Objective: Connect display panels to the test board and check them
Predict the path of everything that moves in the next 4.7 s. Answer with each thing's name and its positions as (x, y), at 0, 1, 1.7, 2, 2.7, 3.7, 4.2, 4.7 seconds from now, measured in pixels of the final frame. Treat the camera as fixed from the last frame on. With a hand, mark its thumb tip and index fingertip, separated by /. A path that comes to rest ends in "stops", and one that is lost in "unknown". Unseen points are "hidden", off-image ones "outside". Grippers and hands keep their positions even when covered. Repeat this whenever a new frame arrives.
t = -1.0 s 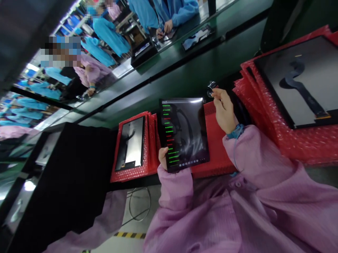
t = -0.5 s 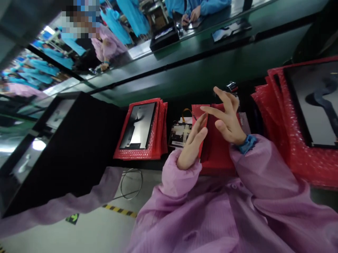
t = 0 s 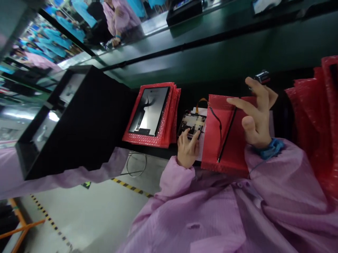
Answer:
display panel with flex cable: (228, 131) (251, 130) (236, 130) stops
red bubble wrap sleeve: (227, 135) (227, 135) (227, 135) (227, 135) (227, 135) (231, 137) (235, 135) (234, 136)
orange test board ribbon cable: (201, 101) (201, 101) (204, 114) hidden hidden (202, 100) stops
left hand: (196, 141)/(199, 132) (207, 150)/(210, 134) (207, 139)/(208, 133) (214, 115)/(212, 115) (212, 118)/(210, 123) (226, 143)/(228, 127) (217, 140)/(220, 130) (207, 134)/(200, 125)
right hand: (246, 119)/(227, 101) (266, 130)/(274, 113) (214, 115)/(215, 117) (212, 120)/(214, 124) (213, 122)/(214, 125) (257, 98)/(254, 97) (262, 91)/(256, 92) (276, 80)/(269, 92)

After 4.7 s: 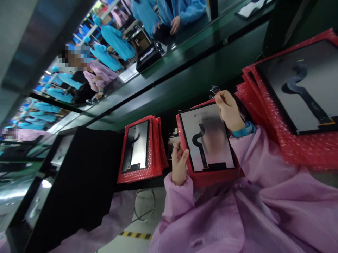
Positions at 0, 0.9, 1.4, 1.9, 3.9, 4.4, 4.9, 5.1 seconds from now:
display panel with flex cable: (207, 138) (133, 141) (133, 146) stops
red bubble wrap sleeve: (207, 143) (134, 148) stops
display panel with flex cable: (301, 86) (301, 86) (301, 86) (301, 86) (292, 91) (208, 125) (212, 129) (211, 128)
red bubble wrap sleeve: (297, 97) (297, 97) (297, 97) (297, 97) (286, 110) (211, 134) (214, 137) (213, 136)
left hand: (188, 149)/(183, 142) (122, 146)/(123, 148) (123, 148)/(122, 156) (126, 158)/(120, 158) (263, 101)/(253, 102) (190, 144)/(188, 138) (190, 142)/(191, 139) (182, 127)/(180, 122)
right hand: (216, 93)/(218, 101) (198, 117)/(198, 119) (197, 118)/(198, 120) (200, 126)/(199, 128) unknown

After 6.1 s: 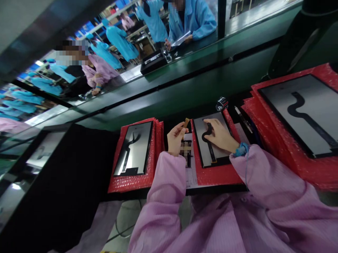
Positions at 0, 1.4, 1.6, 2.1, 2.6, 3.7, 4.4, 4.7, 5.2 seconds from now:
orange test board ribbon cable: (185, 124) (195, 137) stops
left hand: (186, 127)/(184, 122) (194, 137)/(193, 141) (196, 138)/(195, 142) (196, 138)/(196, 143) (196, 137)/(195, 143) (196, 137)/(195, 143) (196, 137)/(196, 143) (196, 137)/(196, 143) (197, 138)/(198, 141)
right hand: (206, 136)/(202, 122) (200, 134)/(203, 140) stops

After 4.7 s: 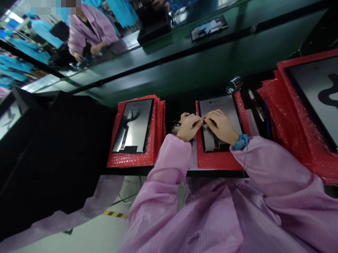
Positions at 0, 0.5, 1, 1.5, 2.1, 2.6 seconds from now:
orange test board ribbon cable: (201, 119) (201, 119) (192, 118) (188, 114) stops
left hand: (201, 120)/(200, 127) (202, 121)/(202, 125) (191, 122)/(193, 117) (193, 151)/(191, 140) (193, 151)/(192, 140) (210, 150)/(209, 139)
right hand: (205, 119)/(206, 124) (206, 119)/(206, 123) (208, 117)/(203, 117) (212, 114)/(208, 112) (220, 114)/(216, 110) (233, 140)/(236, 130)

